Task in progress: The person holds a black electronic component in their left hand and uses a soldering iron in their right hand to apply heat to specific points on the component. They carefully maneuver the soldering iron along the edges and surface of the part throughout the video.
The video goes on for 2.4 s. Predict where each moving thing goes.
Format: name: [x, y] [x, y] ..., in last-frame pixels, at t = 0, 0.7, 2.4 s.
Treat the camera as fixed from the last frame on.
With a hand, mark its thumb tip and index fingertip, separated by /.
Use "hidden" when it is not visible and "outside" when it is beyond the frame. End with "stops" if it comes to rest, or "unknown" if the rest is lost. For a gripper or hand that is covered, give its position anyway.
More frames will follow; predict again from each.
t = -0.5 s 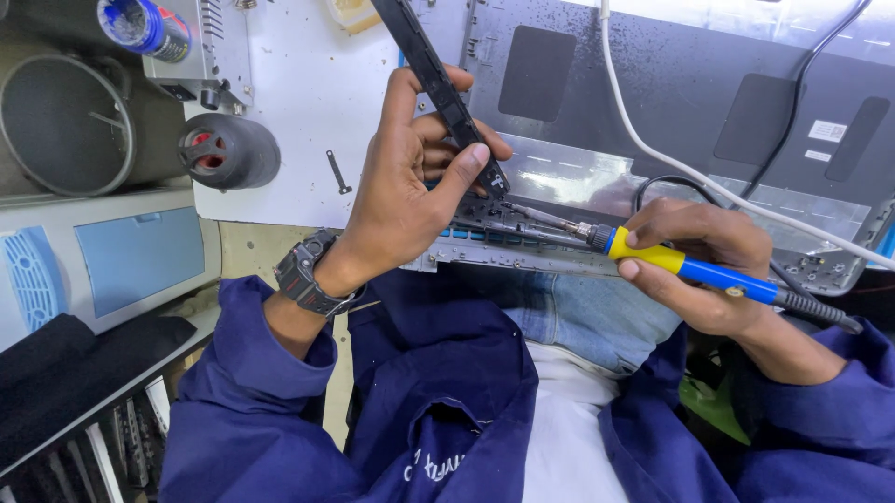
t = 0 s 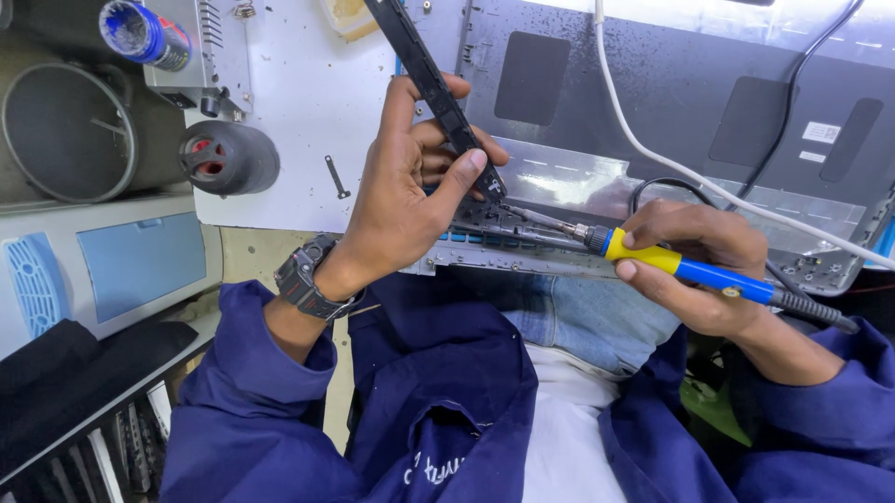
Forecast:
long black plastic laptop part: [432, 81] [436, 68] [392, 66]
blue and yellow soldering iron: [666, 260] [675, 260] [743, 280]
left hand: [481, 154]/[463, 95] [486, 155]/[470, 100] [466, 149]/[436, 100]
right hand: [618, 267]/[634, 246] [622, 269]/[636, 245] [703, 293]/[716, 269]

